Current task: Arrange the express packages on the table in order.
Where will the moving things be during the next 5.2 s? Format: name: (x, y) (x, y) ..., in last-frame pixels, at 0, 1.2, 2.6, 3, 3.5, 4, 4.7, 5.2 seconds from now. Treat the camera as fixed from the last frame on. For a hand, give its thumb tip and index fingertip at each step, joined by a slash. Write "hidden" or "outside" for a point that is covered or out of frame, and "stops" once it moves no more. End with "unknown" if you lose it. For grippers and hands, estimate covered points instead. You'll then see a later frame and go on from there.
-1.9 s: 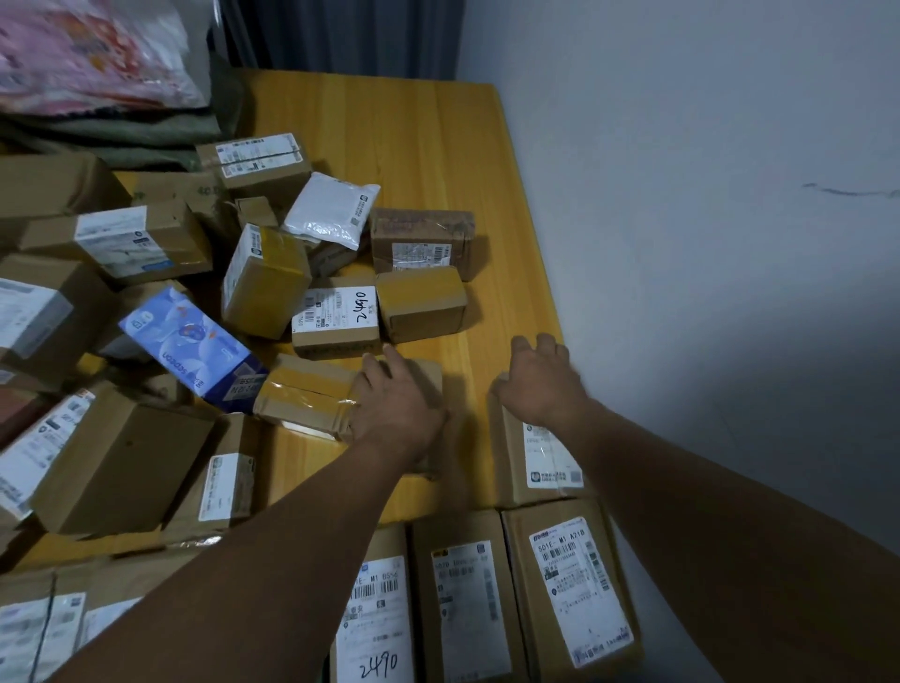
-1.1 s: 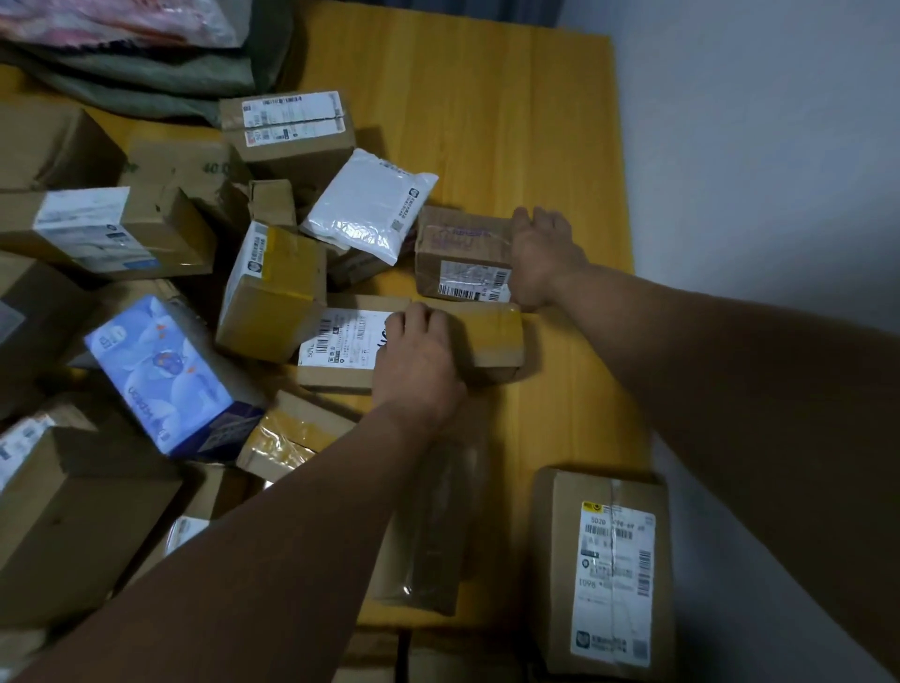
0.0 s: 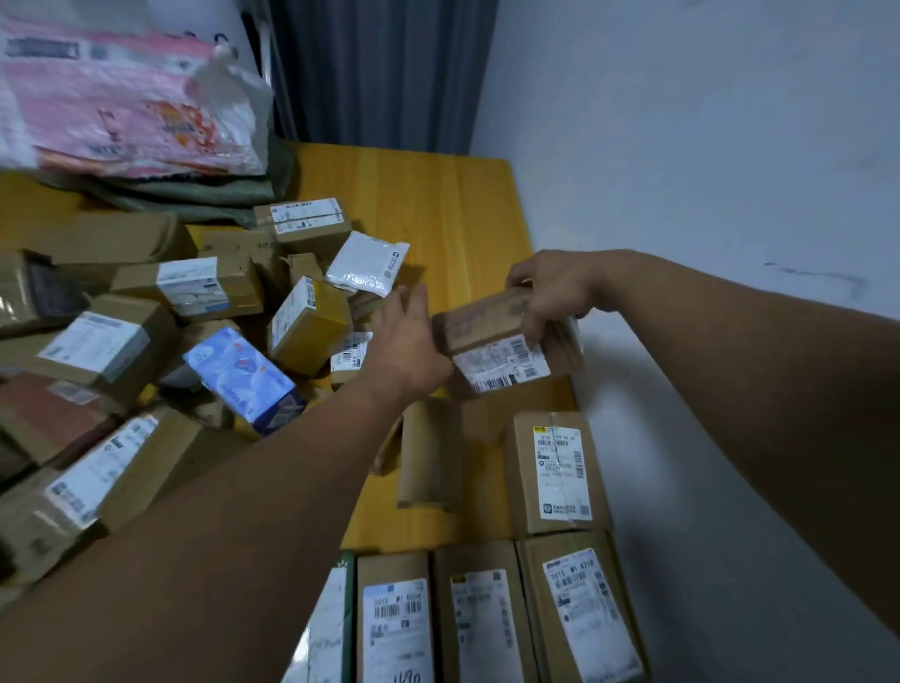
reddish-brown taped box: (503, 342) (497, 428) (491, 446) (477, 456) (473, 467) (477, 469) (475, 476) (475, 476)
brown box with large white label: (429, 451) (426, 452) (404, 433) (387, 421) (392, 436) (399, 443) (445, 410) (421, 425)
left hand: (465, 366)/(423, 283) (441, 446)/(412, 436) (435, 465)/(371, 436) (407, 434)/(348, 419) (413, 452)/(356, 433) (421, 468)/(363, 444) (450, 483)/(407, 413) (380, 465)/(350, 445)
right hand: (526, 346)/(510, 303) (469, 418)/(531, 392) (464, 437)/(488, 429) (442, 464)/(513, 413) (462, 493)/(476, 464) (461, 544)/(465, 535) (409, 410)/(468, 415) (428, 431)/(470, 423)

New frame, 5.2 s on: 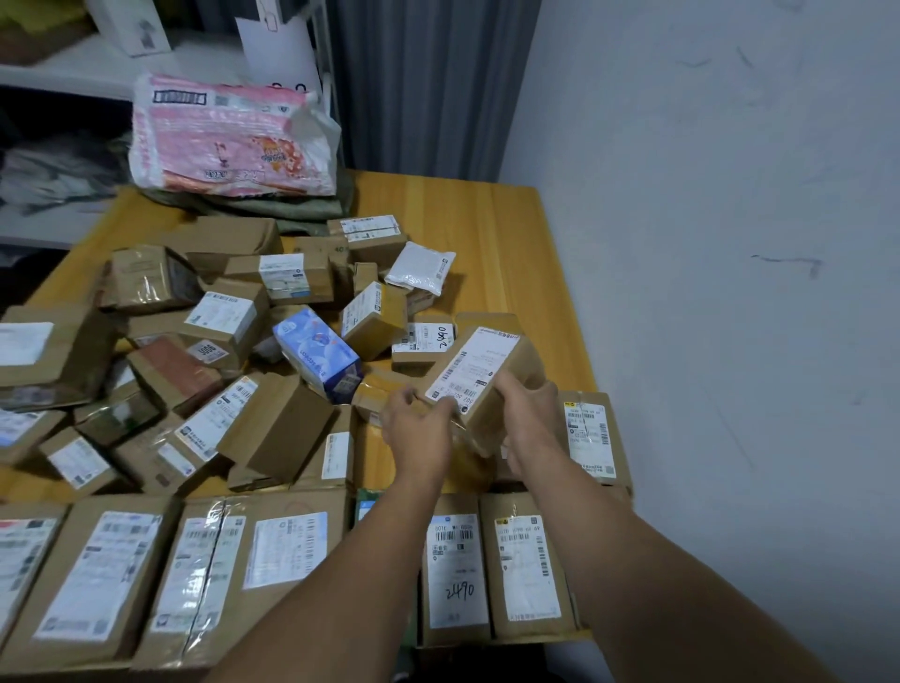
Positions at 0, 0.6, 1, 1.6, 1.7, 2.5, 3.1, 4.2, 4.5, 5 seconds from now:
brown box with large white label: (478, 383) (448, 365) (461, 377) (457, 419) (457, 419) (483, 371) (459, 399) (453, 444) stops
yellow-taped box with blue-marked label: (380, 396) (380, 396) (384, 393) (391, 389) (390, 386) (420, 339) (392, 400) (392, 432) (389, 440) (393, 440)
left hand: (456, 397)/(427, 391) (410, 352)/(418, 325) (417, 356)/(413, 364) (408, 414)/(393, 405) (405, 413)/(391, 401) (441, 342)/(411, 311) (387, 359)/(401, 376) (379, 406)/(375, 416) (380, 426)/(373, 422) (400, 467)/(395, 421)
right hand: (492, 373)/(519, 378) (479, 346)/(499, 320) (475, 366)/(485, 375) (466, 402)/(479, 409) (466, 402)/(481, 407) (488, 361)/(496, 373) (462, 378)/(466, 390) (480, 448)/(477, 432) (462, 471)/(461, 436) (478, 469)/(494, 433)

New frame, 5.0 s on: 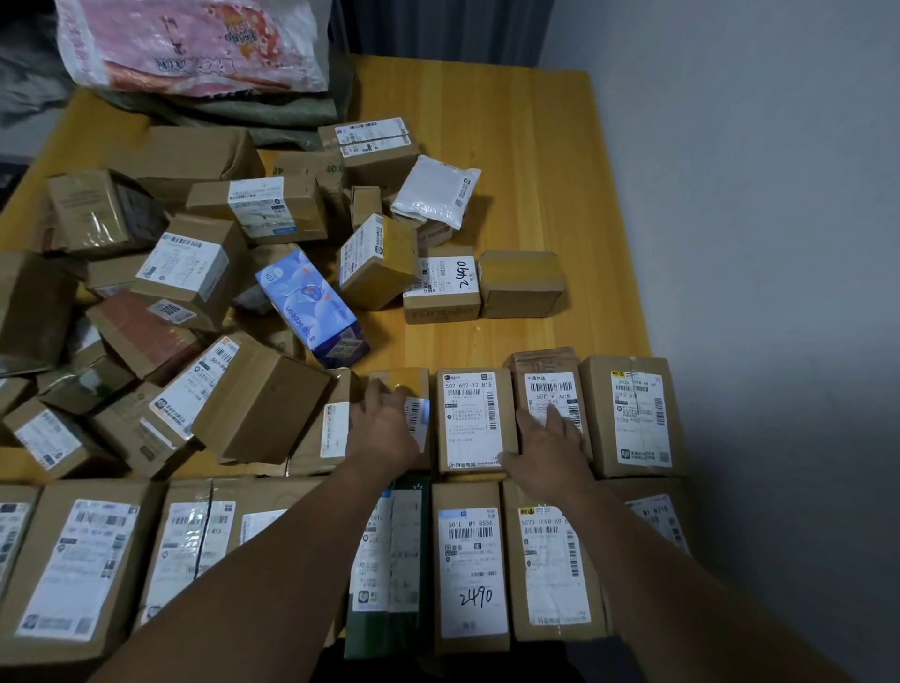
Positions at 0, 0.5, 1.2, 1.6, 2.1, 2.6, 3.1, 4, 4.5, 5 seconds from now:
large plain cardboard box: (262, 401) (262, 401) (262, 401) (262, 401) (262, 401) (262, 401) (262, 401) (268, 396) (232, 379) (171, 374)
left hand: (410, 446)/(404, 390) (416, 436)/(406, 388) (465, 466)/(448, 381) (466, 463)/(444, 392) (438, 464)/(438, 421) (395, 465)/(393, 429) (355, 467)/(363, 438) (267, 422)/(214, 371) (209, 382)/(190, 368) (139, 375)/(110, 368)
right hand: (502, 454)/(522, 409) (559, 442)/(558, 410) (549, 484)/(540, 442) (528, 492)/(530, 478) (464, 508)/(512, 475) (470, 498)/(513, 467) (430, 514)/(519, 476) (335, 450)/(377, 424) (319, 457)/(349, 443) (294, 438)/(354, 402)

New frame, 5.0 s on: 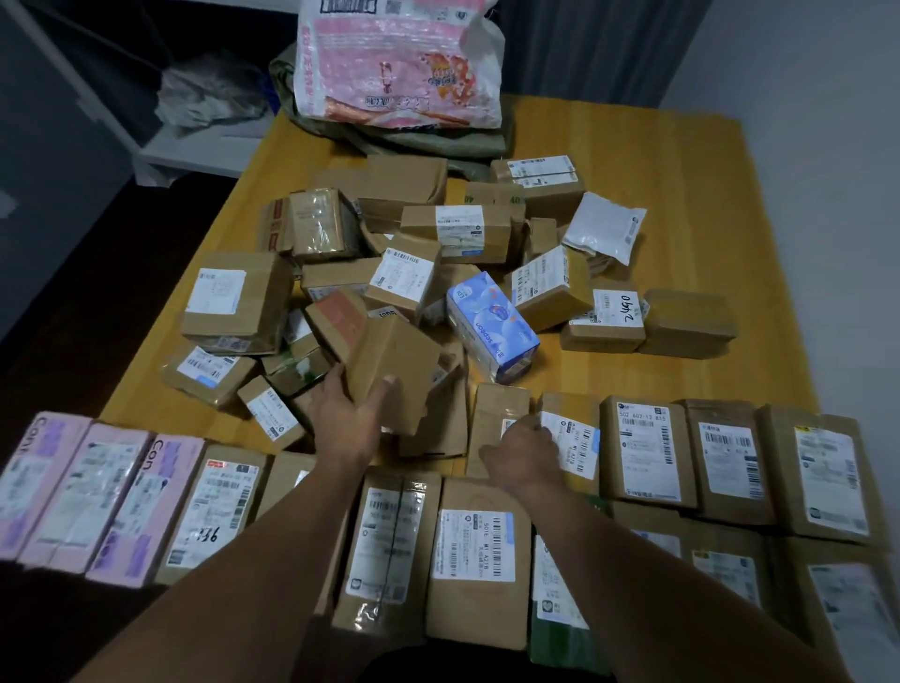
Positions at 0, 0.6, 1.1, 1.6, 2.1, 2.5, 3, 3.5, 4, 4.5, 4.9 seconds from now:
large plain cardboard box: (392, 372) (399, 362) (392, 363) (396, 361) (396, 361) (397, 361) (395, 363) (396, 364) (358, 358) (281, 380) (282, 381)
slim box with orange-logo label: (422, 380) (422, 380) (422, 380) (422, 380) (422, 380) (422, 380) (422, 380) (422, 380) (422, 380) (422, 380) (403, 368)
left hand: (391, 371)/(346, 361) (404, 366)/(394, 340) (416, 387)/(383, 334) (418, 386)/(384, 332) (418, 387)/(383, 332) (418, 386)/(385, 331) (417, 387)/(383, 329) (420, 387)/(385, 330) (378, 373)/(334, 317) (344, 392)/(349, 339) (387, 418)/(383, 377)
right hand: (484, 444)/(533, 418) (467, 438)/(540, 415) (478, 418)/(526, 407) (468, 439)/(505, 419) (489, 434)/(530, 426) (479, 438)/(522, 428) (472, 444)/(499, 417) (467, 454)/(484, 414) (437, 423)/(463, 411) (416, 417)/(462, 414) (428, 415)/(460, 415)

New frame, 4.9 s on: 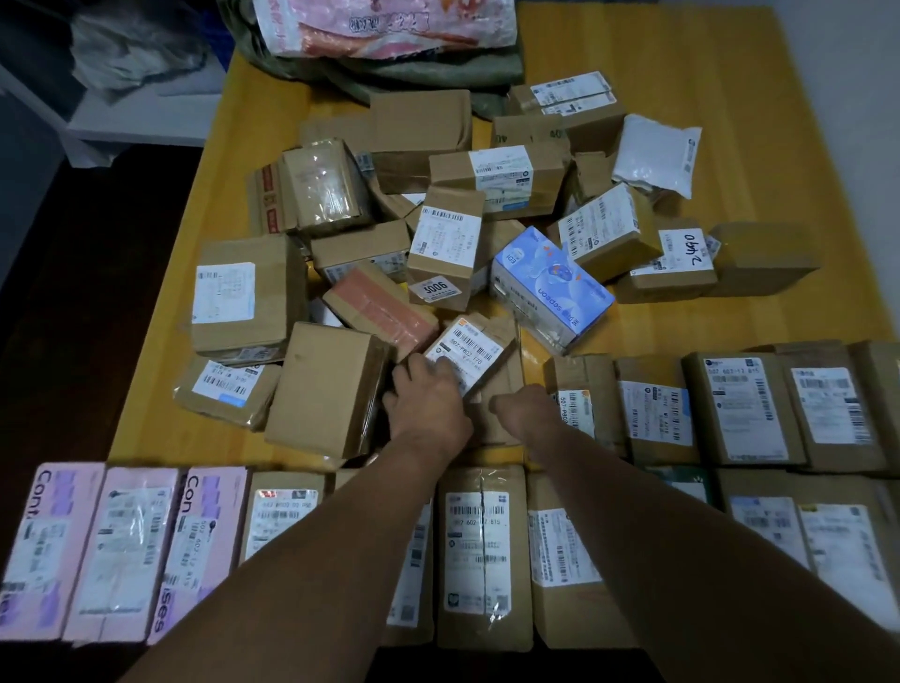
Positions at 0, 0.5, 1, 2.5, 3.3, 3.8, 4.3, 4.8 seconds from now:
slim box with orange-logo label: (467, 356) (467, 359) (489, 418) outside outside outside outside outside
flat brown box with small label: (496, 399) (499, 395) (567, 394) (885, 337) outside outside outside outside
left hand: (456, 415)/(442, 367) (477, 406)/(441, 356) (515, 384)/(448, 359) (799, 377)/(729, 359) (854, 313)/(853, 314) (879, 309)/(873, 320) (819, 348)/(825, 362) (841, 304)/(858, 310)
right hand: (496, 402)/(526, 395) (498, 400)/(514, 401) (584, 383)/(587, 381) (879, 362)/(861, 357) outside outside outside outside

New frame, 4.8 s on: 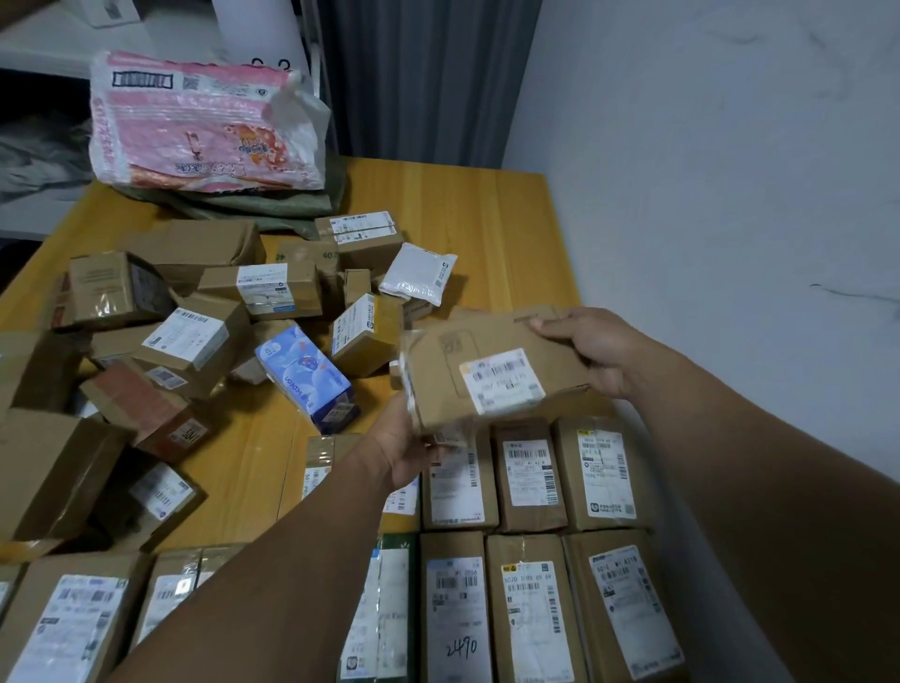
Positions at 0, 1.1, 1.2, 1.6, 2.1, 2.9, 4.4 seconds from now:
slim box with orange-logo label: (436, 430) (537, 344) (540, 344) (541, 343) (537, 331) (551, 346) (542, 355)
flat brown box with small label: (495, 369) (585, 371) (582, 370) (581, 370) (588, 347) (588, 347) (580, 372)
small box with yellow tape on top: (488, 341) (488, 341) (488, 341) (488, 341) (488, 341) (466, 361) (472, 369)
small box marked 2490: (424, 353) (424, 353) (424, 353) (424, 353) (424, 353) (394, 345) (393, 345)
left hand: (442, 382)/(465, 387) (537, 371)/(505, 367) (540, 374)/(513, 366) (543, 380)/(513, 360) (548, 367)/(496, 345) (482, 377)/(453, 361) (479, 390)/(461, 353)
right hand: (530, 321)/(537, 328) (609, 381)/(607, 383) (602, 385)/(599, 386) (572, 404)/(570, 414) (535, 344)/(538, 341) (553, 349)/(548, 349) (566, 411)/(575, 416)

